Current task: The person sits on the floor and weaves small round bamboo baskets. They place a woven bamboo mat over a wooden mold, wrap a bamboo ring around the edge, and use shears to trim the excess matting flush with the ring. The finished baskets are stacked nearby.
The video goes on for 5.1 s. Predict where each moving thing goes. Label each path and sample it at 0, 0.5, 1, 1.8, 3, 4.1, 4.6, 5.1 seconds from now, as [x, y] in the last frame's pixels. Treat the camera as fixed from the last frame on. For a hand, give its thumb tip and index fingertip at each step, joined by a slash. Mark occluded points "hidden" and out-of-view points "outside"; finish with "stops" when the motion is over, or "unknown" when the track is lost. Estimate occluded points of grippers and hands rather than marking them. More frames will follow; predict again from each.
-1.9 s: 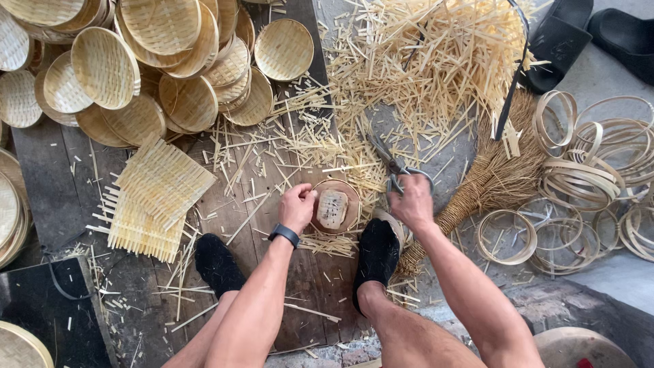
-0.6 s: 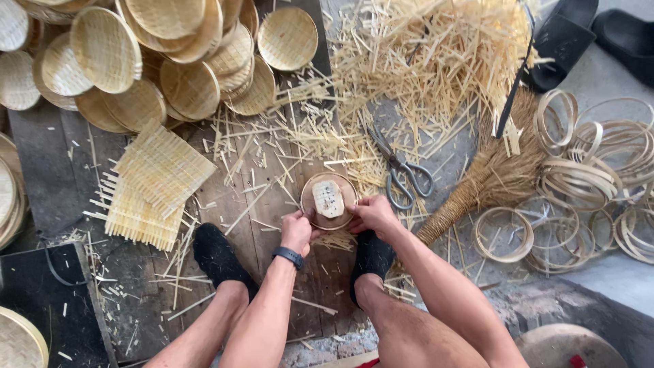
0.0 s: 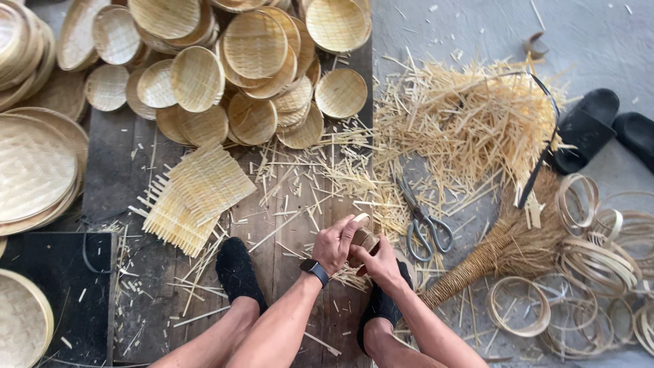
round wooden mold: [363, 243] [366, 244] [346, 236] [338, 222] hidden hidden hidden hidden
small round bamboo basket: [355, 231] [271, 149] [206, 9] stops
woven bamboo mat: [209, 182] [209, 182] [209, 182] [205, 166] [345, 225] [355, 227] stops
thin bamboo ring: [519, 306] [519, 306] [519, 306] [519, 306] [519, 306] [531, 318] outside outside
left hand: [354, 223]/[353, 214] [228, 138]/[240, 142] [331, 223]/[336, 227] [218, 187]/[217, 180] [317, 228]/[309, 219] [289, 204]/[275, 192] [395, 251]/[405, 253] [315, 217]/[331, 263]
right hand: [351, 247]/[362, 243] [377, 248]/[365, 244] [366, 231]/[350, 226] [371, 230]/[366, 233] [368, 227]/[371, 224] [543, 306]/[547, 298] [425, 262]/[435, 258] [335, 266]/[344, 260]

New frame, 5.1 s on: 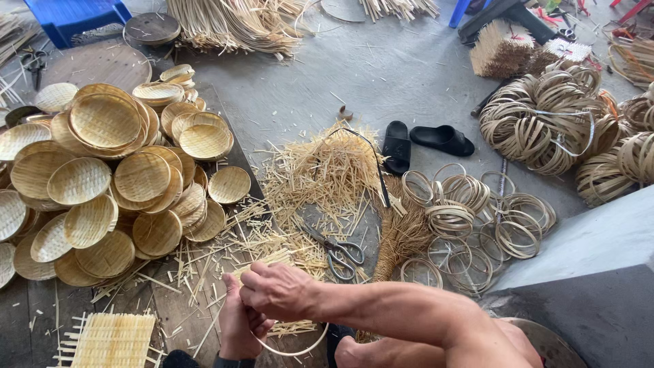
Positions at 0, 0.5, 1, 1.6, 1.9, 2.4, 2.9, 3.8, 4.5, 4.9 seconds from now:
woven bamboo mat: [255, 281] [255, 281] [255, 281] [255, 281] [255, 281] [255, 281] [255, 281] [255, 281] [276, 270] [274, 269]
thin bamboo ring: [289, 321] [245, 271] [248, 282] [250, 279] [258, 269] [274, 281] [276, 279] [275, 282] [276, 274] [274, 270]
left hand: [223, 276]/[251, 300] [199, 269]/[216, 269] [227, 270]/[229, 286] [224, 276]/[230, 290] [237, 280]/[237, 281] [259, 297]/[254, 296] [260, 298]/[255, 296] [262, 300]/[256, 299] [271, 260]/[270, 258] [269, 256]/[269, 262]
right hand: [253, 298]/[259, 291] [283, 229]/[272, 246] [269, 250]/[288, 264] [281, 242]/[288, 259] [286, 260]/[289, 257] [297, 270]/[299, 265] [296, 267]/[298, 261] [296, 268]/[299, 266] [286, 299]/[288, 307] [284, 298]/[291, 310]

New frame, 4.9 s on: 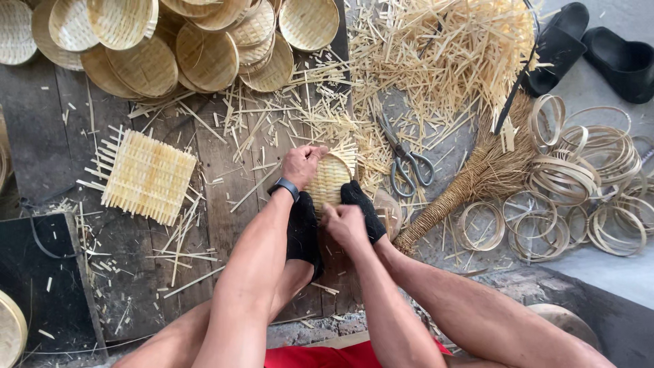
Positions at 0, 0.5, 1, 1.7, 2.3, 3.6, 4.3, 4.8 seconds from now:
metal shears: [401, 152] [401, 152] [401, 152] [397, 165] [376, 172] [370, 172] [374, 165] [369, 167]
round wooden mold: hidden hidden [317, 180] [329, 178] [328, 178] [335, 178] [328, 178] [325, 175]
woven bamboo mat: [329, 179] [327, 189] [313, 186] [329, 175] [328, 175] [333, 174] [328, 175] [325, 172]
thin bamboo ring: [328, 181] [327, 190] [315, 189] [329, 175] [328, 175] [333, 174] [328, 175] [326, 172]
left hand: [325, 149]/[322, 154] [324, 156]/[321, 165] [321, 213]/[322, 208] [341, 190]/[340, 167] [339, 194]/[324, 159] [336, 193]/[339, 161] [345, 191]/[337, 165] [339, 193]/[318, 159]
right hand: [325, 206]/[326, 220] [342, 167]/[346, 174] [469, 168]/[478, 166] [401, 193]/[405, 179] [390, 180]/[399, 170] [389, 183]/[397, 172] [385, 184]/[404, 164] [390, 178]/[400, 165]

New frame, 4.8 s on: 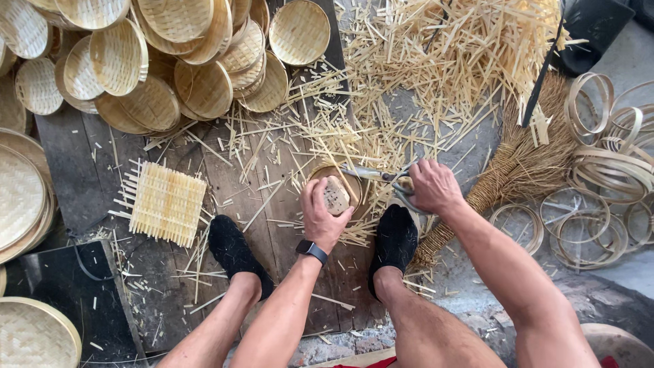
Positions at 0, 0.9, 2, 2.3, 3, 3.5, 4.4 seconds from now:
metal shears: [386, 177] [384, 178] [378, 178] [380, 179] [377, 181] [424, 147] [427, 149]
woven bamboo mat: [334, 190] [333, 192] [330, 196] [331, 195] [332, 197] [338, 196] [346, 205]
thin bamboo ring: [334, 190] [333, 192] [330, 196] [331, 195] [332, 197] [338, 196] [346, 205]
left hand: [350, 210]/[324, 178] [340, 206]/[328, 175] [342, 216]/[352, 193] [345, 214]/[340, 180] [338, 222]/[351, 193] [319, 176]/[315, 175] [321, 213]/[331, 212]
right hand: [409, 188]/[421, 173] [401, 190]/[413, 175] [398, 183]/[408, 173] [391, 193]/[408, 176] [392, 194]/[407, 175] [419, 180]/[439, 160] [367, 204]/[370, 208]

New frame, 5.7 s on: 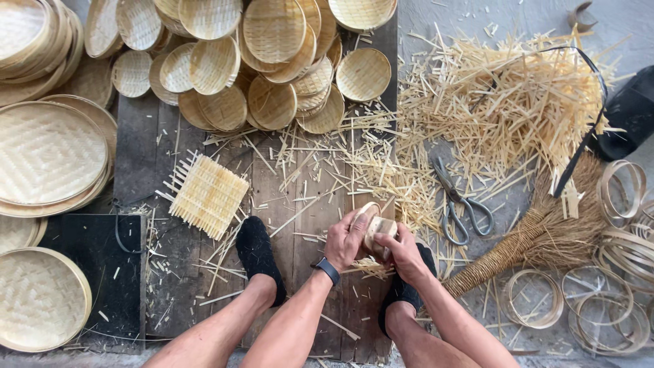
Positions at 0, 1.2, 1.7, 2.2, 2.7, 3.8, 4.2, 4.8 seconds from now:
round wooden mold: [379, 234] [357, 226] [359, 222] hidden hidden hidden hidden hidden
woven bamboo mat: [365, 223] [231, 5] stops
thin bamboo ring: [365, 223] [231, 5] stops
woven bamboo mat: [208, 196] [208, 196] [205, 193] [348, 222] [353, 229] [367, 214] stops
thin bamboo ring: [533, 298] [533, 298] [533, 298] [533, 298] [533, 298] [566, 315] [590, 307] [571, 311]
left hand: [362, 217]/[364, 211] [335, 212]/[328, 207] [209, 203]/[212, 196] [354, 254]/[358, 243] [331, 230]/[325, 225] [309, 191]/[299, 178] [342, 195]/[334, 179] [341, 187]/[334, 174]
right hand: [378, 234]/[379, 228] [378, 224]/[374, 219] [396, 224]/[390, 225] [392, 221]/[382, 221] [374, 232]/[381, 224] [533, 309]/[534, 306] [548, 295]/[549, 292] [521, 301]/[526, 301]

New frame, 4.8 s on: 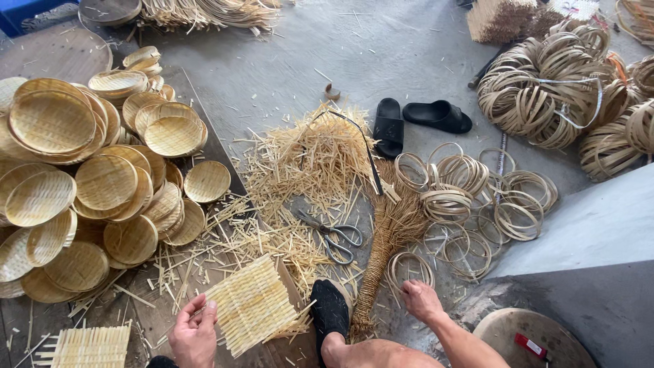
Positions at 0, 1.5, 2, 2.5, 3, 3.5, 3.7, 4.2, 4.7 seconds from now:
thin bamboo ring: [412, 274] outside [150, 359] [168, 324] [230, 312] [234, 304] stops
left hand: [212, 305]/[202, 299] [185, 296]/[211, 320] [169, 298]/[180, 309] [187, 295]/[189, 314] [232, 321]/[228, 319] stops
right hand: [401, 293]/[403, 291] [210, 336]/[209, 316] [234, 266]/[235, 285] [241, 273]/[250, 287] [274, 292]/[273, 283] stops

